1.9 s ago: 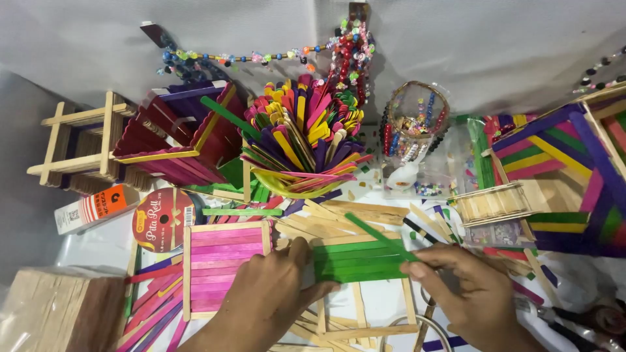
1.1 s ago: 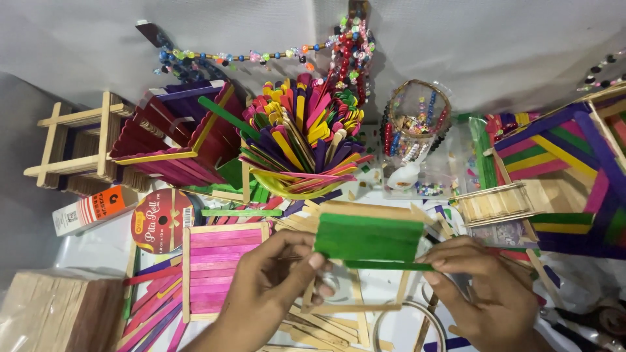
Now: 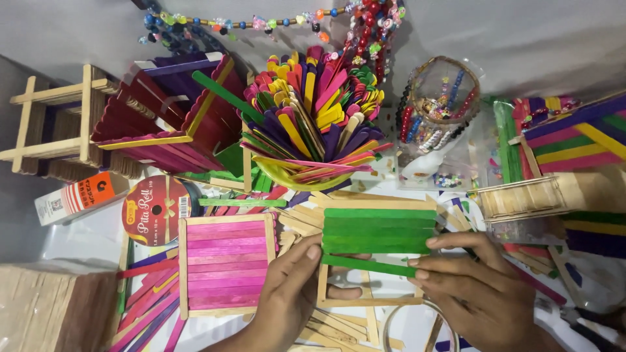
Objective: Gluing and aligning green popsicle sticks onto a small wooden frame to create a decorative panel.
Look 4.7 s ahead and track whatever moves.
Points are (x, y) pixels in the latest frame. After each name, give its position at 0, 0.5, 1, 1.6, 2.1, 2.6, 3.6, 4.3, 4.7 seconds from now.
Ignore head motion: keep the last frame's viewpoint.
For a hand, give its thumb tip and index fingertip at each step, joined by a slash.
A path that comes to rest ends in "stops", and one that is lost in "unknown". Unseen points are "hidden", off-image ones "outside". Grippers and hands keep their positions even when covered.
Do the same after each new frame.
wooden frame panel with green slats: (376, 253) (376, 256) (375, 255) (368, 250) (368, 250) (368, 250) (371, 255) (382, 256) (370, 268)
left hand: (317, 248)/(345, 231) (319, 260)/(343, 237) (317, 257)/(337, 245) (304, 258)/(318, 240) (303, 258)/(319, 241) (305, 259)/(313, 232) (308, 261)/(328, 241) (317, 267)/(339, 249) (349, 277)/(348, 262)
right hand: (412, 283)/(416, 279) (414, 279)/(414, 277) (413, 278)/(413, 275) (418, 267)/(429, 258) (425, 266)/(433, 253) (429, 263)/(437, 251) (431, 267)/(438, 261) (441, 267)/(454, 265) (426, 279)/(442, 279)

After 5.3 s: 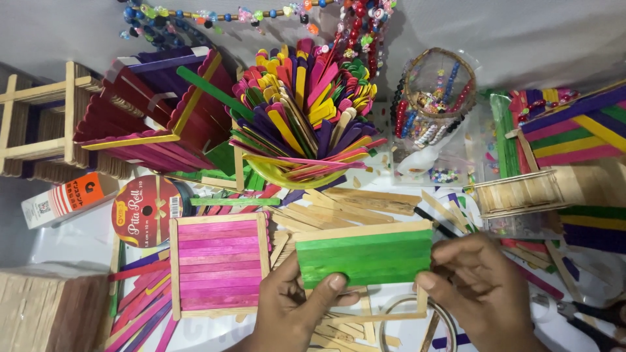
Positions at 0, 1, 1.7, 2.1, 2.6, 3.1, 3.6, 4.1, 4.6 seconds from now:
wooden frame panel with green slats: (365, 273) (382, 274) (402, 293) (402, 293) (383, 294) (387, 291) (382, 281) (385, 232) (382, 237)
green popsicle stick: (367, 280) (381, 280) (400, 300) (400, 301) (381, 301) (398, 302) (384, 290) (385, 237) (382, 244)
green popsicle stick: (236, 201) (236, 201) (236, 201) (239, 205) (289, 241) (397, 275) (384, 259) (406, 258) (397, 263)
left hand: (340, 275)/(341, 243) (316, 280)/(320, 306) (257, 250)/(269, 227) (206, 195)/(224, 196) (264, 252)/(262, 246) (379, 312)/(375, 313) (358, 299)/(344, 223) (320, 249)/(328, 232) (318, 246)/(328, 225)
right hand: (422, 278)/(438, 261) (444, 273)/(456, 287) (474, 269)/(489, 306) (471, 271)/(498, 309) (441, 270)/(464, 300) (437, 272)/(418, 268) (435, 277)/(433, 273) (454, 274)/(451, 267) (435, 275)/(462, 275)

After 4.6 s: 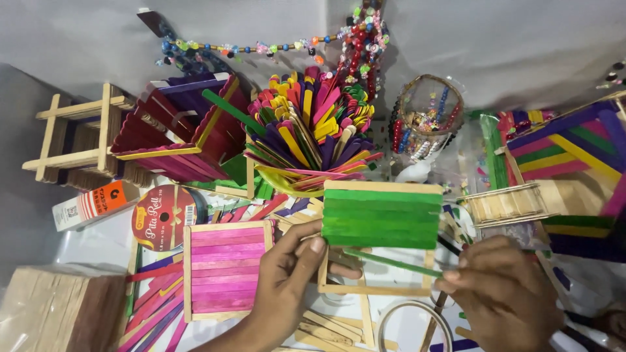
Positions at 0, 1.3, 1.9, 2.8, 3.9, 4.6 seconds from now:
green popsicle stick: (393, 263) (382, 261) stops
left hand: (321, 244)/(330, 227) (319, 243)/(337, 227) (318, 244)/(334, 227) (326, 261)/(336, 227) (326, 254)/(339, 233) (333, 255)/(344, 237)
right hand: (427, 274)/(449, 271) (418, 269)/(425, 255) (418, 270)/(419, 252) (421, 271)/(421, 252) (426, 272)/(440, 263) (413, 264)/(421, 255)

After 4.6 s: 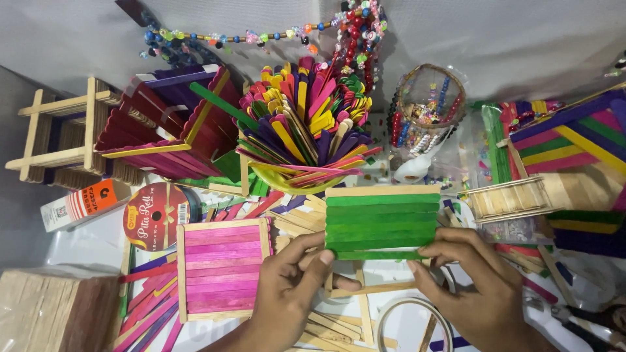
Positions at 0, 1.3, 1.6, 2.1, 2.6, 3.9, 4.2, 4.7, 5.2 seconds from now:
green popsicle stick: (380, 244) (384, 248) (383, 249) (385, 249) (390, 252) (387, 259) (381, 247) (386, 256) (384, 253)
green popsicle stick: (379, 255) (386, 257) (385, 257) (387, 257) (391, 262) (391, 269) (388, 264) (374, 274) (381, 272)
left hand: (331, 254)/(343, 235) (336, 261)/(336, 247) (338, 262)/(339, 246) (342, 265)/(342, 239) (332, 271)/(339, 244) (336, 258)/(329, 263) (335, 258)/(329, 267) (329, 250)/(333, 266) (327, 246)/(333, 261)
right hand: (414, 262)/(423, 253) (436, 269)/(438, 259) (438, 267)/(442, 259) (441, 264)/(446, 255) (445, 261)/(449, 253) (442, 274)/(451, 278) (439, 268)/(445, 265) (419, 292)/(411, 279) (431, 289)/(427, 278)

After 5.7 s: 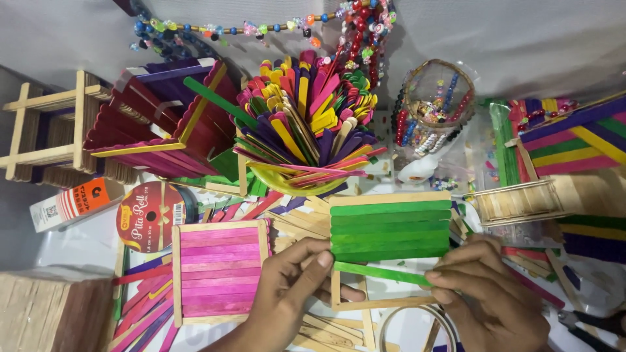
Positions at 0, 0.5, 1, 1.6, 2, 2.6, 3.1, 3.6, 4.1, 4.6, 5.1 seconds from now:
green popsicle stick: (383, 274) (384, 275) (388, 276) (387, 279) (392, 272) (396, 264) stops
left hand: (329, 254)/(337, 261) (330, 256)/(353, 256) (342, 273)/(358, 261) (339, 275)/(354, 263) (337, 272)/(349, 255) (336, 270)/(343, 257) (339, 271)/(344, 265) (341, 270)/(347, 262) (340, 269)/(344, 270) (339, 277)/(344, 263) (345, 278)/(343, 279)
right hand: (435, 287)/(431, 270) (433, 289)/(431, 273) (438, 285)/(434, 273) (432, 290)/(430, 279) (436, 279)/(442, 267) (436, 264)/(463, 253) (441, 264)/(467, 257) (439, 265)/(465, 259) (442, 265)/(465, 260) (452, 265)/(467, 260) (447, 264)/(465, 257)

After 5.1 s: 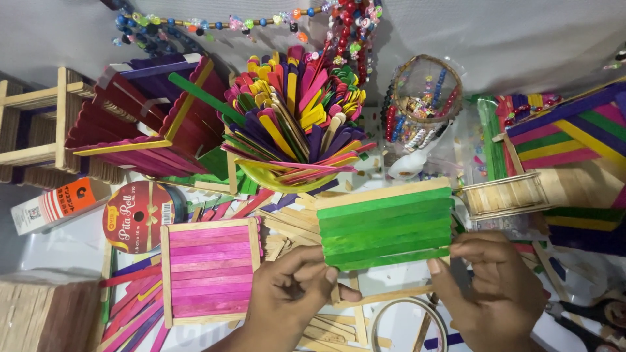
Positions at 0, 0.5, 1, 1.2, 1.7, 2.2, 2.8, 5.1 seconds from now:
wooden frame panel with green slats: (385, 242) (386, 243) (385, 247) (385, 248) (386, 249) (384, 249) (384, 259) (368, 302)
green popsicle stick: (386, 250) (387, 251) (385, 254) (385, 255) (386, 256) (384, 256) (384, 267) (366, 305)
green popsicle stick: (389, 259) (389, 260) (387, 262) (387, 263) (388, 265) (386, 264) (384, 276) (364, 317)
left hand: (335, 273)/(333, 274) (336, 274)/(335, 268) (343, 280)/(342, 266) (341, 278)/(336, 272) (341, 278)/(327, 282) (339, 275)/(338, 265) (325, 268)/(337, 268) (312, 274)/(313, 292)
right hand: (436, 258)/(453, 250) (437, 255)/(455, 252) (435, 263)/(455, 253) (443, 271)/(456, 265) (445, 273)/(457, 266) (447, 269)/(446, 251) (445, 263)/(453, 277) unknown

